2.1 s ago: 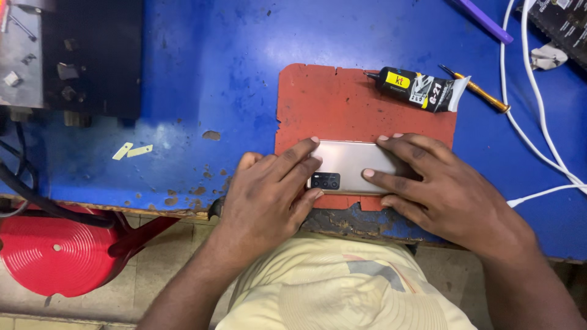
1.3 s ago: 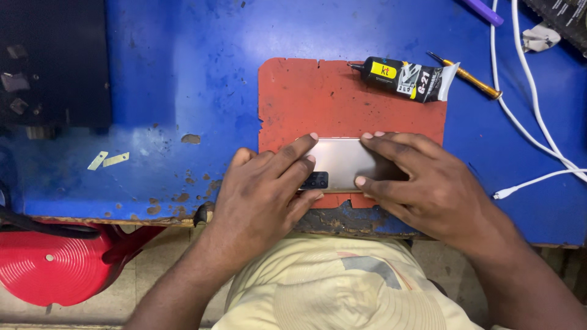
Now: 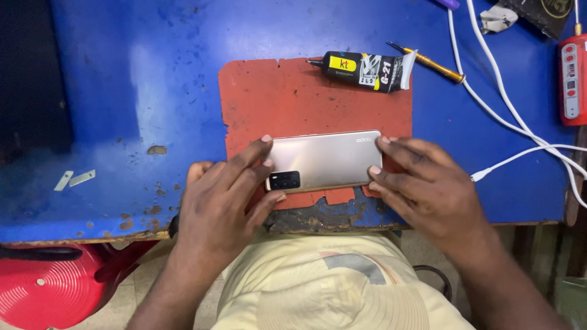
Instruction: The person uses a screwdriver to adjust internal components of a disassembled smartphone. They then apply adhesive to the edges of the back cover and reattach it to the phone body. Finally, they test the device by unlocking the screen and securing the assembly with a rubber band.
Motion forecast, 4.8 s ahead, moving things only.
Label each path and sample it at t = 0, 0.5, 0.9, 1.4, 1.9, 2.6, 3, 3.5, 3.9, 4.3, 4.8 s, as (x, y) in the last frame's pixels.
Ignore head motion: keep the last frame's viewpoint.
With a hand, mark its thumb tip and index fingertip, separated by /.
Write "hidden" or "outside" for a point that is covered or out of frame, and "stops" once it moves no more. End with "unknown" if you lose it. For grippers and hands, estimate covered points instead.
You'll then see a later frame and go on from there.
gold smartphone: (325, 161) (326, 164) (324, 160) (310, 164) (321, 161) stops
black glue tube with yellow label: (367, 71) (367, 71) (367, 71) (367, 71) (361, 66) (362, 82) (358, 88) (357, 89) (355, 87) (353, 88) (351, 85)
left hand: (280, 197)/(267, 166) (279, 200)/(267, 179) (286, 200)/(269, 181) (300, 200)/(289, 170) (223, 100)/(234, 75) (292, 35)/(292, 46) (304, 57)/(297, 60) stops
right hand: (373, 189)/(375, 167) (376, 188)/(386, 174) (356, 189)/(375, 180) (314, 201)/(325, 186) (326, 102)/(315, 52) (338, 98)/(337, 47) (331, 104)/(332, 51) stops

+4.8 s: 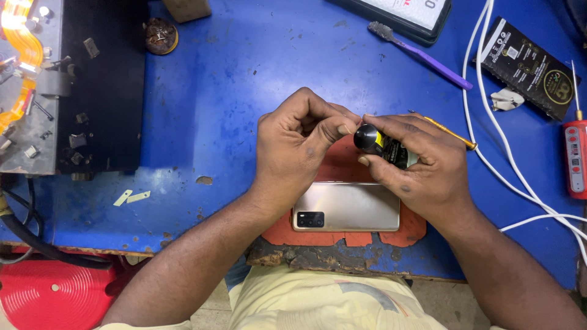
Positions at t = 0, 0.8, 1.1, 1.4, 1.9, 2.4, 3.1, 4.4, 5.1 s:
gold smartphone: (347, 207) (347, 207) (347, 207) (347, 207) (334, 197) (335, 219) (332, 174) (329, 179) (320, 167)
black glue tube with yellow label: (383, 146) (384, 143) (455, 83) (457, 95) stops
left hand: (347, 120)/(339, 123) (370, 144)/(350, 122) (339, 98)/(324, 68) (292, 76)/(289, 59) (313, 252)/(318, 188) (325, 247)/(318, 200) (322, 164)/(317, 140) (325, 168)/(322, 142) (262, 158)/(347, 133)
right hand: (365, 158)/(368, 119) (371, 154)/(374, 115) (436, 98)/(452, 59) (405, 130)/(411, 108) (363, 228)/(356, 199) (365, 234)/(355, 212) (353, 206)/(372, 158) (351, 213)/(373, 171) (361, 204)/(399, 149)

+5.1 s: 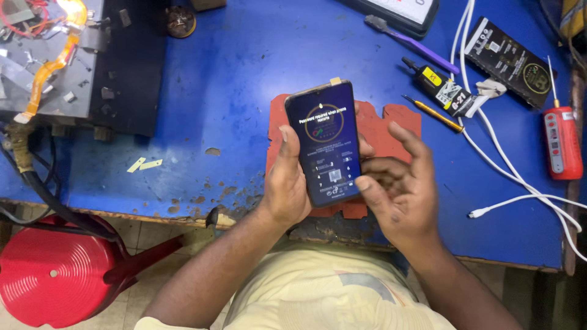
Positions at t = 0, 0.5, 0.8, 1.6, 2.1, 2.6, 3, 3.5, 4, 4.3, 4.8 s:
gold smartphone: (325, 144) (320, 143) (319, 143) (322, 146) (373, 86) (362, 90) (358, 92) (355, 96) stops
left hand: (276, 127)/(349, 111) (276, 124)/(342, 119) (273, 123)/(341, 116) (277, 126)/(345, 119) (330, 48)/(398, 76) (321, 60)/(385, 81) (317, 60)/(380, 76) (315, 64)/(372, 80) (325, 64)/(382, 87) (322, 62)/(380, 81) (318, 67)/(374, 86)
right hand: (361, 179)/(395, 129) (320, 214)/(318, 188) (335, 204)/(340, 174) (344, 207)/(349, 180) (471, 68)/(476, 35) (409, 108)/(429, 75) (369, 155)/(368, 131) (372, 151)/(377, 115) (390, 135)/(396, 78) (386, 136)/(393, 88) (368, 158)/(369, 131)

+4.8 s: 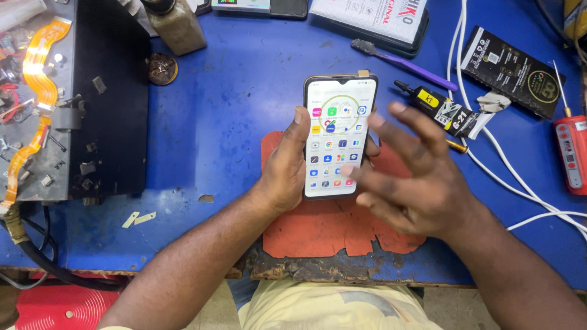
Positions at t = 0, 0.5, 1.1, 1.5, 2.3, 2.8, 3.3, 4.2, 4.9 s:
gold smartphone: (337, 137) (339, 137) (341, 137) (336, 129) (325, 123) (368, 154) (381, 160) (376, 163) (328, 126)
left hand: (292, 108)/(358, 117) (298, 109)/(362, 117) (300, 109)/(363, 117) (290, 102)/(356, 109) (277, 96)/(348, 92) (336, 133)/(378, 97) (377, 162)/(376, 136) (374, 167)/(379, 127) (348, 103)/(347, 80)
right hand: (354, 197)/(349, 172) (358, 181)/(361, 137) (355, 182)/(362, 130) (350, 210)/(345, 188) (349, 197)/(334, 193) (404, 146)/(402, 101) (391, 163)/(398, 141) (395, 160)/(396, 139) (155, 95)/(141, 72)

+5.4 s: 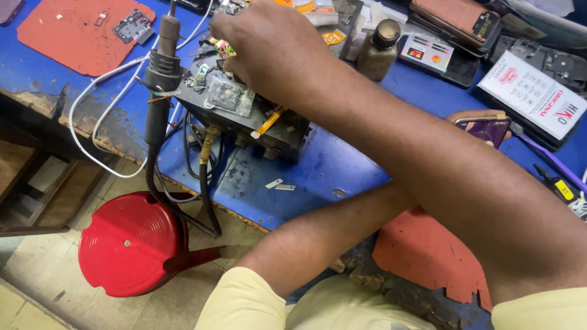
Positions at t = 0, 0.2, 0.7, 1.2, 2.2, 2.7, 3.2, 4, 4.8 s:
gold smartphone: (472, 142) (474, 142) (466, 162) (455, 130) (500, 214) (511, 213) (459, 92) (516, 144) (507, 200)
green rubber band: hidden hidden hidden hidden (586, 205) (533, 203) (469, 87) (533, 150) (527, 193)
yellow-green rubber band: hidden hidden hidden hidden hidden hidden (481, 197) (506, 202) (518, 210)
bunch of green and red rubber bands: (223, 47) (221, 54) (289, 21) (482, 188) (498, 171) stops
left hand: (481, 165)/(489, 149) (485, 162)/(494, 145) (484, 154)/(496, 131) (475, 112)/(478, 76) (524, 210)/(529, 192) (540, 205)/(522, 188) (449, 53)/(442, 29) (533, 131)/(525, 92) (523, 202)/(534, 173)
right hand: (233, 63)/(226, 39) (227, 48)/(221, 42) (317, 17)/outside (504, 183)/(502, 171) outside (528, 242)/(545, 171) (506, 206)/(505, 232) (516, 218)/(502, 173) (526, 218)/(507, 191)

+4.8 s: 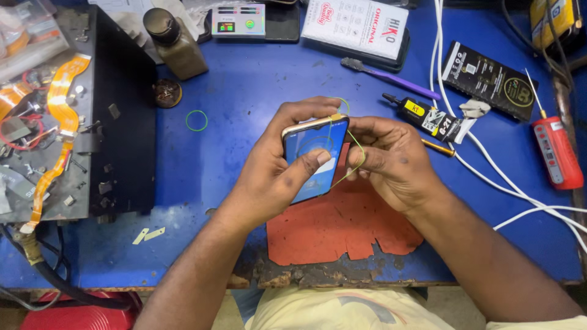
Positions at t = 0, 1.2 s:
gold smartphone: (314, 159) (329, 169)
left hand: (329, 154)/(328, 114) (341, 176)/(353, 112)
right hand: (357, 156)/(344, 127) (354, 166)/(347, 147)

